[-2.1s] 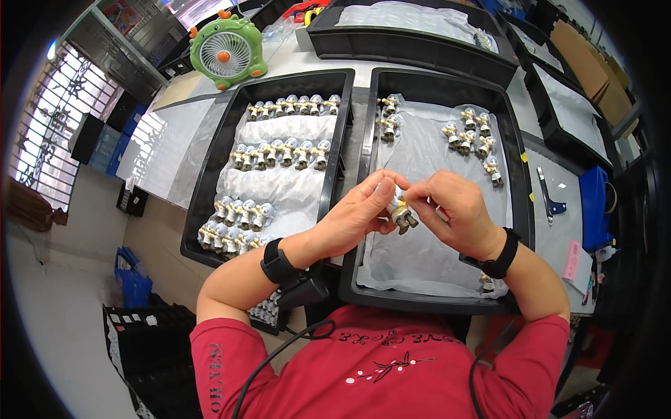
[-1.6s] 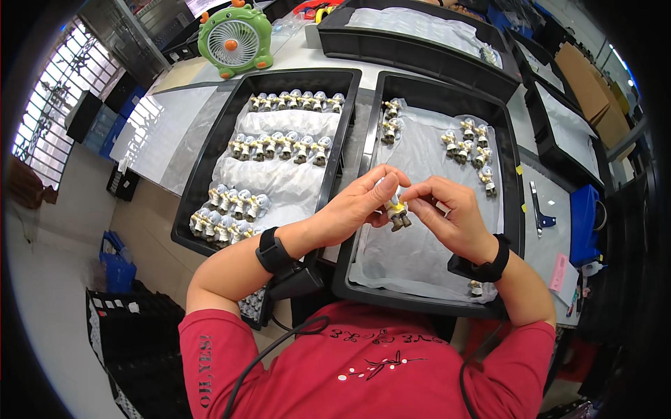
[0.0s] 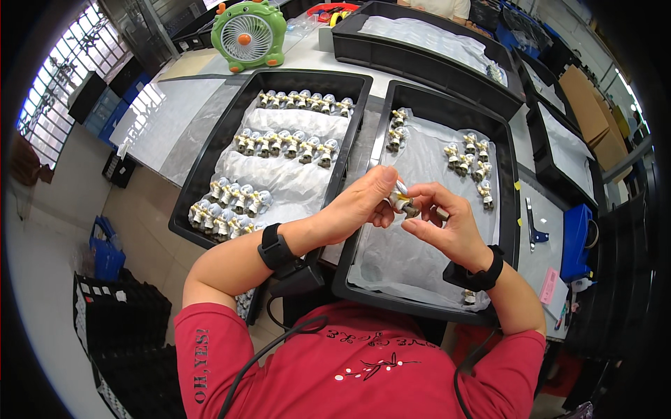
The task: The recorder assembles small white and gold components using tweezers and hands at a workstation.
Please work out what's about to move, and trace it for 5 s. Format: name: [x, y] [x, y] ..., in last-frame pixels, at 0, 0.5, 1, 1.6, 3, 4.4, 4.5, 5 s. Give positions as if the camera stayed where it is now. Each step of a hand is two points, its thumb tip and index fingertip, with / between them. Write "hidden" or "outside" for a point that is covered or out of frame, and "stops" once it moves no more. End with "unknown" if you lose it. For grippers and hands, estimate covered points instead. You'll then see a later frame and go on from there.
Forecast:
white and gold figurine: [401, 200] [402, 197] [402, 189] [454, 234] [559, 347] [525, 373] [523, 373] [514, 373]
small gray stick tool: [441, 213] [441, 213] [455, 210] hidden hidden hidden hidden hidden
left hand: [387, 165]/[404, 188] [386, 165]/[407, 181] [401, 200]/[409, 186] [452, 259]/[467, 226] [522, 361]/[534, 339] [501, 317]/[517, 327] stops
right hand: [406, 226]/[407, 195] [407, 223]/[412, 193] [424, 218]/[423, 195] [460, 266]/[481, 239] [554, 354]/[559, 355] [525, 377]/[523, 379] [523, 377]/[522, 379] [518, 374]/[512, 374]

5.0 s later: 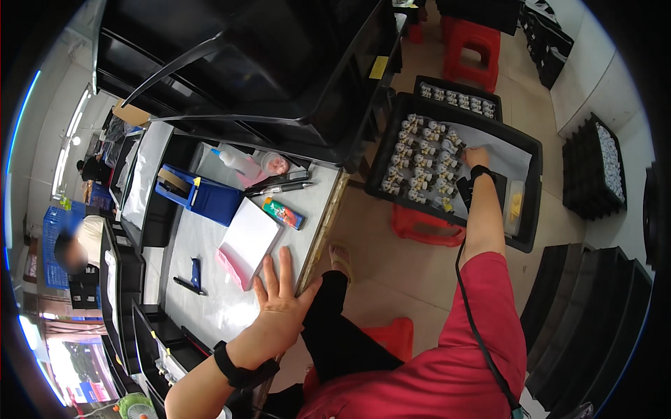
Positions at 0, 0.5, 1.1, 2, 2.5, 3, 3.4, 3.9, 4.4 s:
white and gold figurine: [167, 357] [167, 357] [167, 357] [163, 362] outside outside stops
left hand: [295, 321]/[318, 280] [307, 319]/[318, 272] outside outside/[176, 417] outside/[164, 413] outside/[168, 415] stops
right hand: [464, 146]/[465, 153] [501, 84]/[493, 86] [61, 346]/[63, 328] [175, 358]/[158, 350] outside/[156, 413] outside outside stops

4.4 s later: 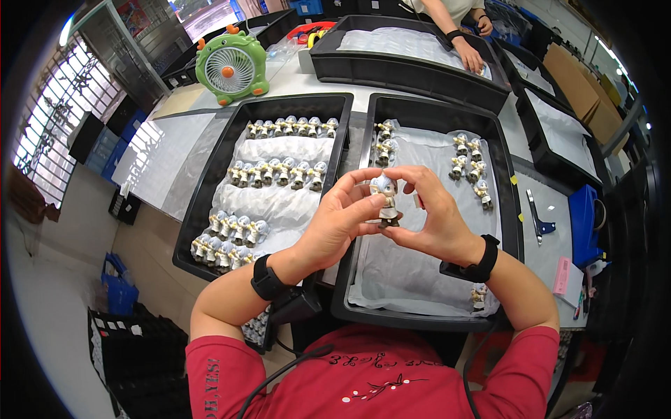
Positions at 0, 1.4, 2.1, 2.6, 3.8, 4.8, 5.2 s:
left hand: [380, 195]/[379, 171] [376, 185]/[400, 174] [368, 183]/[393, 165] [370, 183]/[394, 166] [370, 182]/[387, 175] [370, 186]/[383, 160] [368, 186]/[381, 161]
right hand: [392, 228]/[391, 174] [382, 237]/[398, 160] [381, 238]/[402, 159] [381, 239]/[401, 162] [389, 233]/[393, 170] [392, 229]/[398, 165] [389, 234]/[395, 168]

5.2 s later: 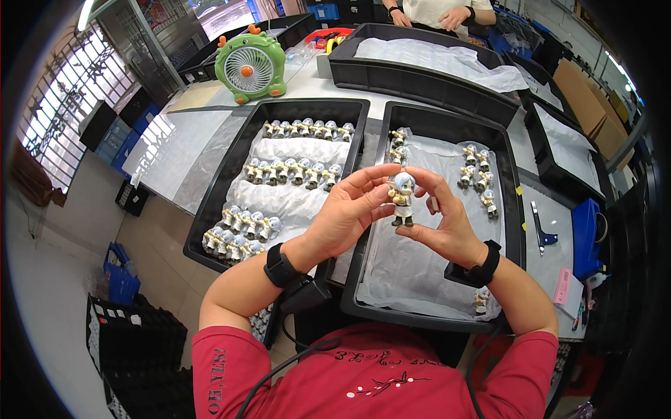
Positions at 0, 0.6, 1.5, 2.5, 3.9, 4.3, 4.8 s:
white and gold figurine: [403, 199] [403, 199] [408, 192] [296, 209] hidden hidden hidden
white and gold figurine: [489, 203] [489, 203] [489, 203] [489, 203] hidden [491, 206] [420, 198]
small gray stick tool: [433, 204] [433, 205] [432, 200] [442, 200] [483, 165] [471, 175] [456, 188]
left hand: [383, 187]/[396, 166] [385, 187]/[396, 167] [384, 182]/[398, 167] [302, 221]/[304, 202] [285, 276]/[299, 257] [326, 249]/[338, 230] [405, 207]/[410, 182]
right hand: [400, 234]/[409, 172] [399, 238]/[407, 174] [411, 224]/[405, 169] [411, 217]/[413, 174] [456, 161]/[454, 156] [484, 193]/[490, 182] [435, 209]/[430, 176]

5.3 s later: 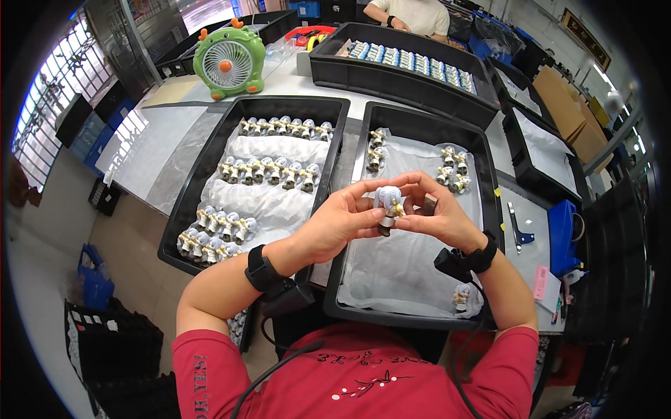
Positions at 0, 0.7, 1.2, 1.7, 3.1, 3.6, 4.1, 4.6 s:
white and gold figurine: [388, 208] [388, 204] [383, 212] [382, 209] [386, 205] [383, 207] [381, 205] [370, 202]
small gray stick tool: [429, 204] [416, 214] [413, 218] [415, 214] [417, 207] [419, 213] [429, 207] [427, 235]
left hand: [384, 208]/[392, 184] [390, 223]/[381, 178] [388, 218]/[387, 184] [384, 210]/[389, 182] [376, 195]/[388, 180] [376, 190]/[395, 179] [373, 187]/[397, 177] [365, 180]/[386, 172]
right hand: [398, 227]/[393, 184] [395, 226]/[390, 179] [393, 229]/[388, 186] [389, 234]/[390, 184] [386, 233]/[394, 183] [383, 236]/[400, 171] [391, 228]/[397, 182] [393, 240]/[388, 222]

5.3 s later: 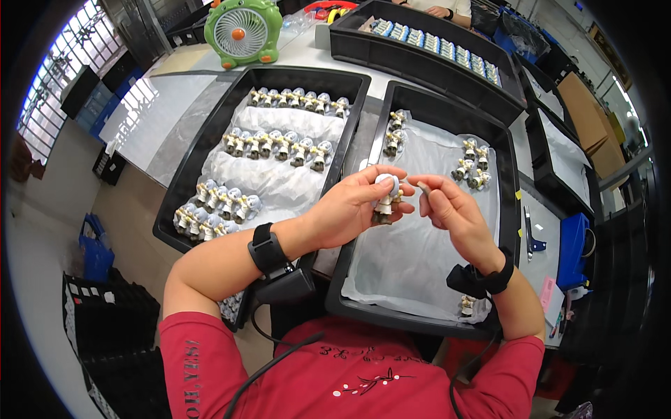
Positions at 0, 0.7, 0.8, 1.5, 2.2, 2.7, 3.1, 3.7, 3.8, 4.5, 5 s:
small gray stick tool: [424, 188] hidden hidden hidden hidden hidden [400, 215] stops
left hand: [388, 178]/[406, 175] [392, 181]/[406, 180] [392, 180]/[406, 179] [392, 180]/[406, 180] [392, 182]/[404, 181] [396, 183]/[407, 183] [395, 184]/[407, 184] [396, 183]/[407, 183] [397, 184]/[409, 184] stops
right hand: [435, 187]/[409, 180] [397, 218]/[396, 203] [398, 217]/[397, 202] [404, 216]/[403, 203] [399, 217]/[397, 204] [405, 217]/[401, 212] [410, 220]/[406, 215] [412, 221]/[408, 217] [408, 220]/[404, 216] [407, 224]/[400, 220] [418, 218]/[412, 214]

